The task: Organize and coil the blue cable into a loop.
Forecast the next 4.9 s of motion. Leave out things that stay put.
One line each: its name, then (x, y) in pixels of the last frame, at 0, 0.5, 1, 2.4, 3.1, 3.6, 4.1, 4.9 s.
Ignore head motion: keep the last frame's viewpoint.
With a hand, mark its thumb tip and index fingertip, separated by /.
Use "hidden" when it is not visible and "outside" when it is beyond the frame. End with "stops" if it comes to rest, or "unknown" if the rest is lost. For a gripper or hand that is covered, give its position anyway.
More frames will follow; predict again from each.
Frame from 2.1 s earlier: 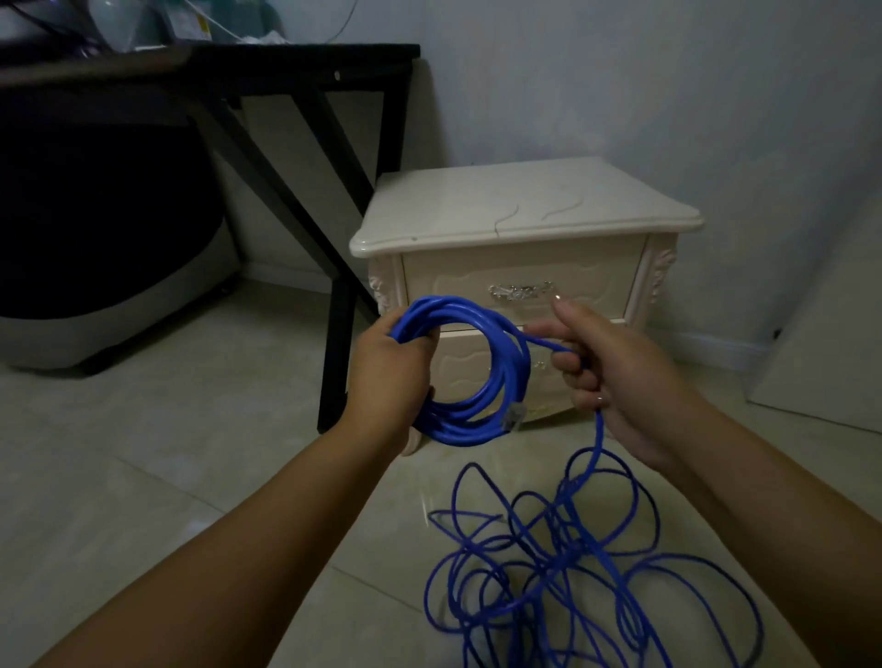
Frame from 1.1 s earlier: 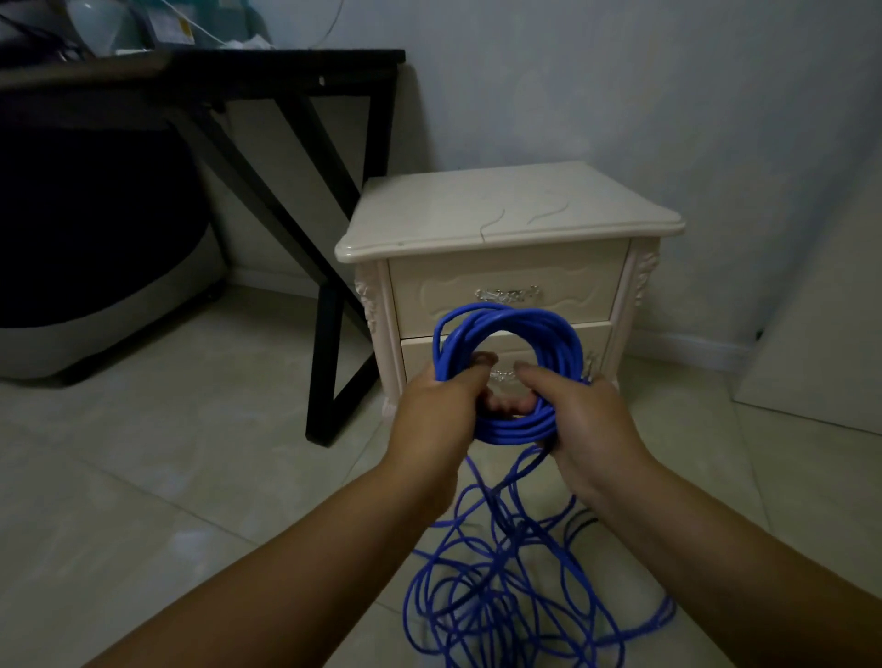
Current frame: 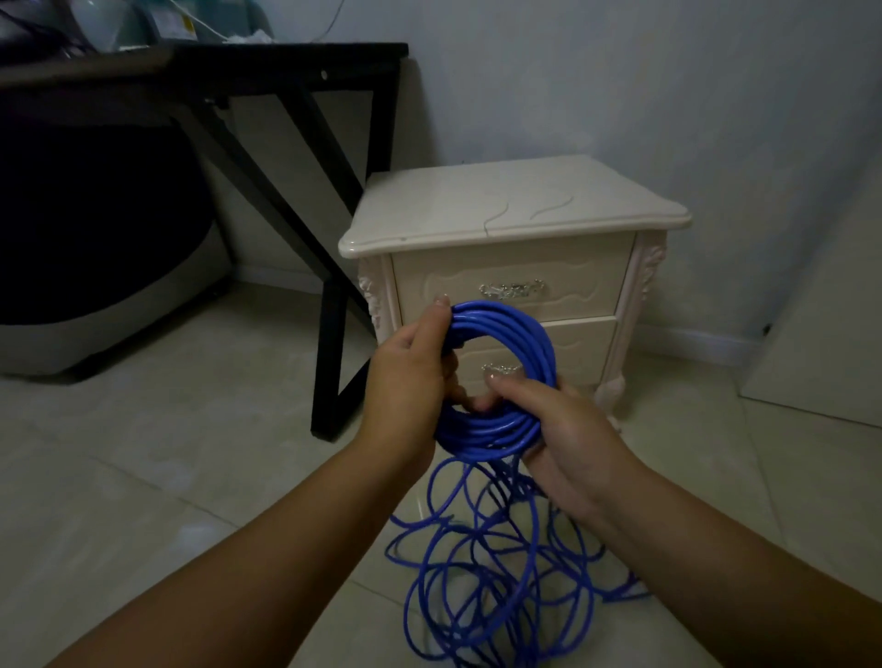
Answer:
blue network cable: (489, 441) (498, 463) (486, 432) (596, 368) (508, 543) (496, 518) (430, 384) (479, 450)
left hand: (444, 297)/(471, 333) (490, 398)/(496, 366) (457, 325)/(458, 326) (496, 366)/(512, 337) (522, 434)/(525, 456) (490, 419)/(494, 424) (392, 310)/(398, 305) (466, 353)/(483, 337)
right hand: (482, 383)/(489, 391) (504, 395)/(499, 394) (494, 386)/(492, 391) (617, 327)/(635, 334) (499, 450)/(498, 449) (513, 381)/(493, 408) (643, 360)/(632, 357) (489, 382)/(489, 350)

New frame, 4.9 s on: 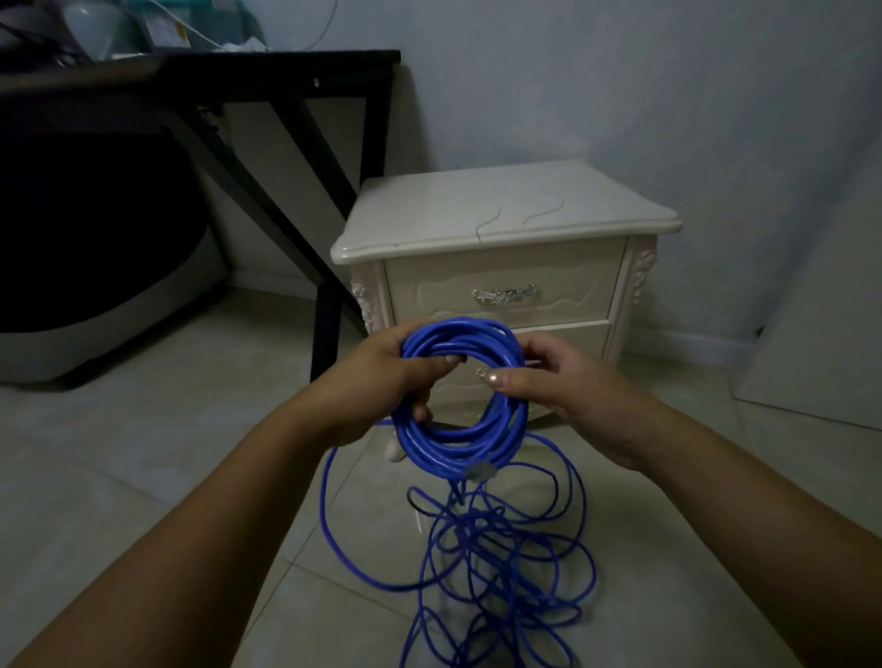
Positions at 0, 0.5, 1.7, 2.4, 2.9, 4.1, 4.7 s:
blue network cable: (469, 457) (470, 498) (507, 407) (501, 449) (526, 435) (481, 453) (509, 457)
left hand: (456, 360)/(473, 344) (463, 388)/(489, 366) (489, 350)/(484, 333) (475, 342)/(477, 342) (503, 423)/(504, 331) (456, 354)/(465, 351) (494, 384)/(490, 357)
right hand: (478, 390)/(479, 357) (520, 317)/(483, 337) (519, 365)/(523, 343) (498, 390)/(506, 362) (527, 357)/(534, 364) (538, 336)/(495, 338) (512, 388)/(492, 357)

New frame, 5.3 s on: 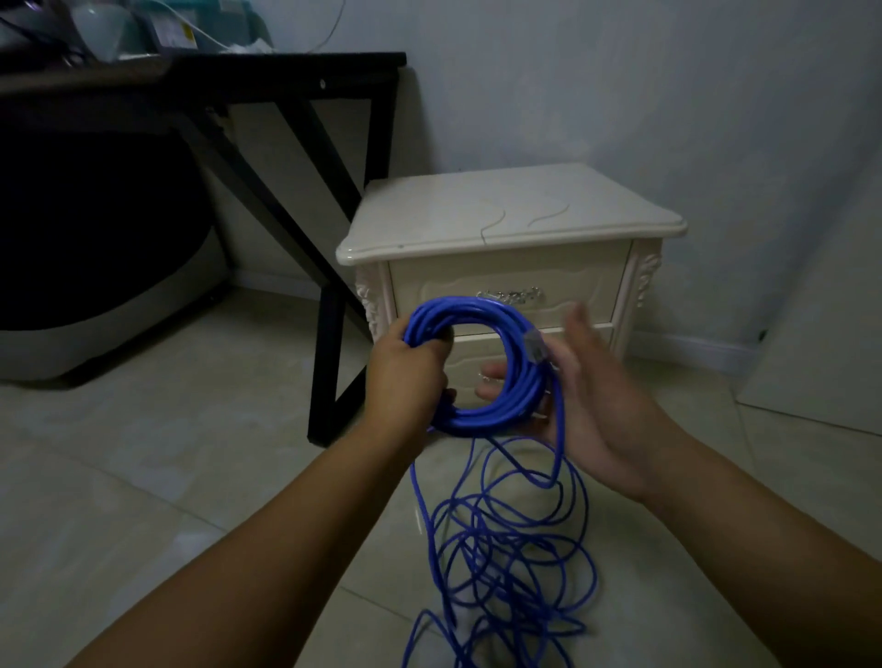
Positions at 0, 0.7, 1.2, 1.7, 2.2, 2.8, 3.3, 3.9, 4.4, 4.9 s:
blue network cable: (485, 420) (525, 473) (517, 442) (544, 489) (513, 527) (521, 450) (490, 507) (470, 454) (507, 475) (484, 468)
left hand: (444, 333)/(449, 317) (512, 452)/(517, 378) (485, 365)/(496, 348) (519, 429)/(515, 367) (468, 412)/(492, 387) (487, 381)/(492, 371) (486, 434)/(488, 412) (442, 388)/(443, 386) (499, 449)/(455, 330) (446, 381)/(447, 371)
right hand: (540, 321)/(489, 337) (522, 410)/(501, 381) (532, 393)/(533, 372) (549, 395)/(551, 393) (499, 445)/(510, 386) (510, 386)/(518, 382) (488, 430)/(479, 401) (473, 417)/(481, 402) (519, 413)/(500, 400) (479, 392)/(486, 372)

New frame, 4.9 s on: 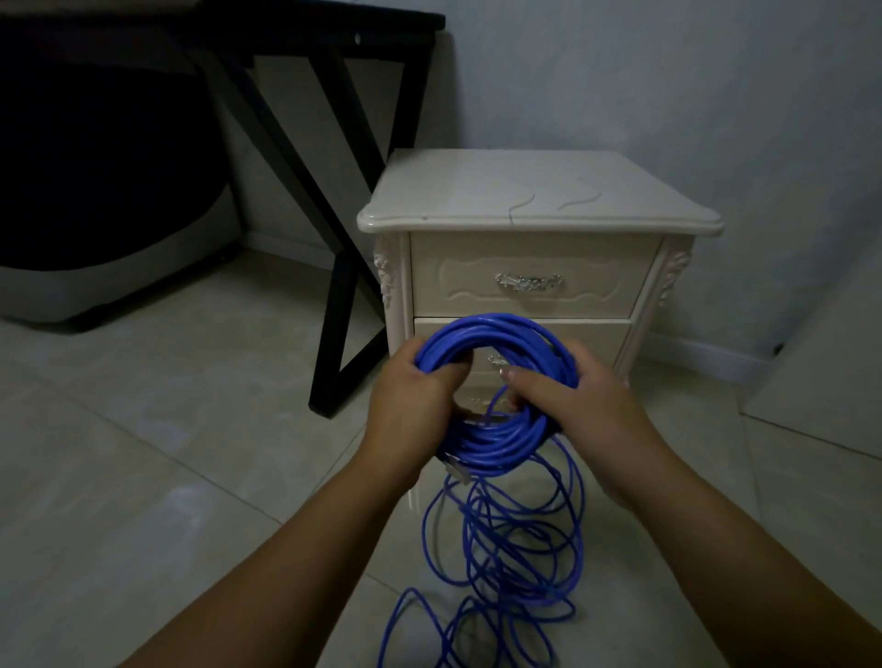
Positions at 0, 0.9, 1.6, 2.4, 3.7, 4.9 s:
blue network cable: (496, 450) (491, 497) (480, 460) (580, 392) (522, 470) (467, 450)
left hand: (464, 359)/(467, 349) (481, 409)/(482, 376) (461, 371)/(457, 367) (489, 399)/(506, 395) (470, 358)/(487, 367) (436, 358)/(445, 348)
right hand: (500, 372)/(508, 353) (483, 416)/(478, 387) (483, 402)/(494, 377) (594, 362)/(569, 335) (543, 401)/(525, 370) (592, 324)/(568, 304)

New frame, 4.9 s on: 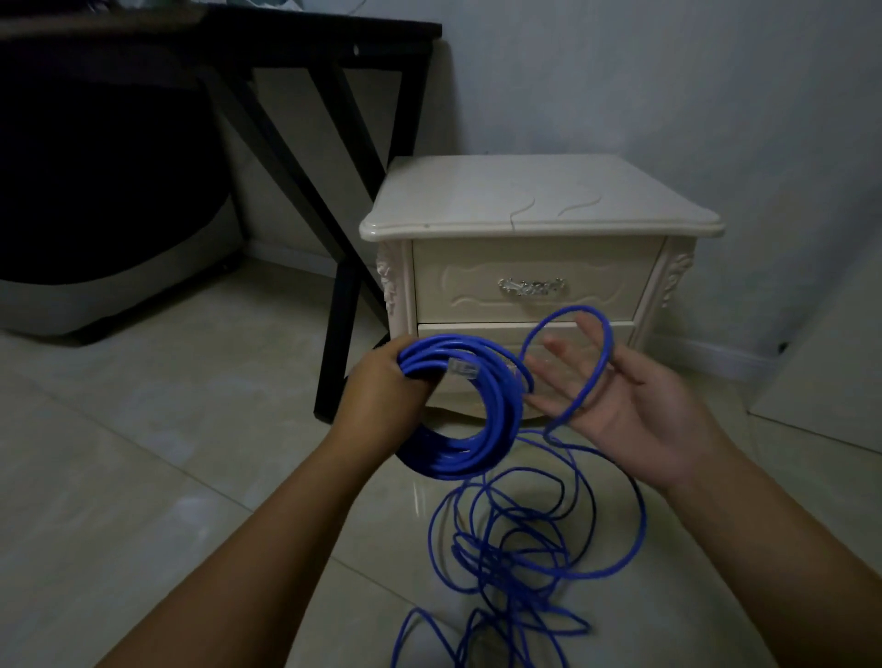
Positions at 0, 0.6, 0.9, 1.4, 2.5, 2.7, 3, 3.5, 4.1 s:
blue network cable: (475, 457) (476, 472) (488, 459) (495, 503) (490, 465) (484, 515) (482, 506) (467, 453) (484, 530)
left hand: (442, 365)/(451, 355) (454, 371)/(463, 358) (475, 386)/(471, 367) (485, 418)/(503, 396) (472, 395)/(464, 365) (480, 440)/(497, 397) (477, 410)/(483, 399) (436, 365)/(433, 353) (478, 486)/(501, 421)
right hand: (598, 330)/(573, 309) (457, 433)/(479, 367) (486, 414)/(500, 394) (489, 444)/(485, 411) (500, 415)/(499, 386) (486, 449)/(471, 425) (469, 449)/(478, 414) (518, 358)/(471, 386) (486, 467)/(473, 432)

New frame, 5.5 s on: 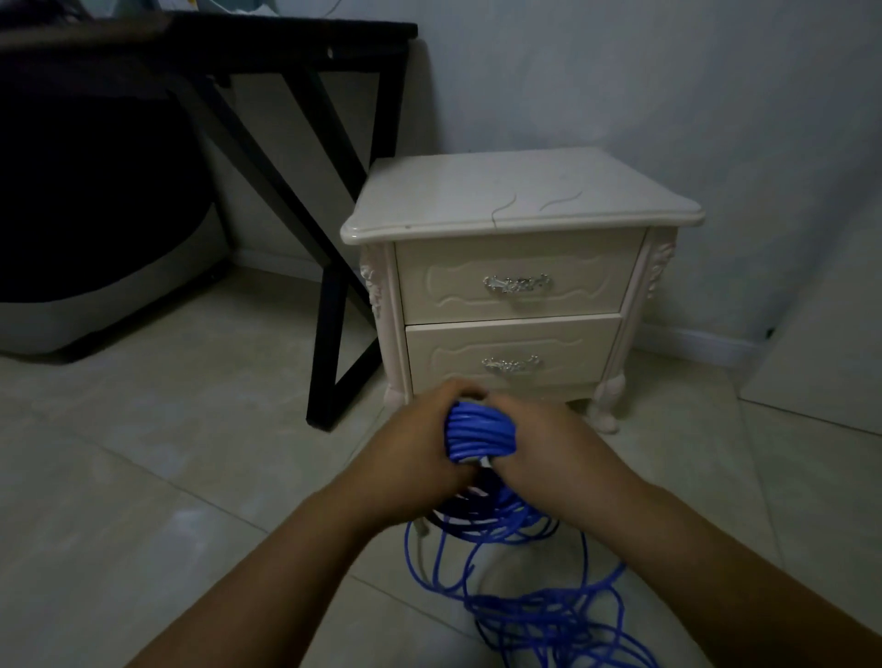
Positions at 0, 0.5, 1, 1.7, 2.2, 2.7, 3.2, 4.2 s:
blue network cable: (489, 516) (467, 467) (479, 468) (483, 483) (470, 470) (473, 452) (492, 467) (492, 467)
left hand: (474, 449)/(490, 399) (437, 375)/(434, 353) (456, 391)/(452, 382) (461, 410)/(465, 400) (443, 388)/(447, 371) (444, 378)/(444, 355) (494, 484)/(509, 383) (475, 405)/(464, 369)
right hand: (487, 442)/(466, 416) (460, 427)/(469, 412) (472, 433)/(489, 415) (471, 442)/(475, 397) (486, 437)/(476, 351) (461, 416)/(480, 382) (501, 447)/(481, 401) (499, 408)/(495, 390)

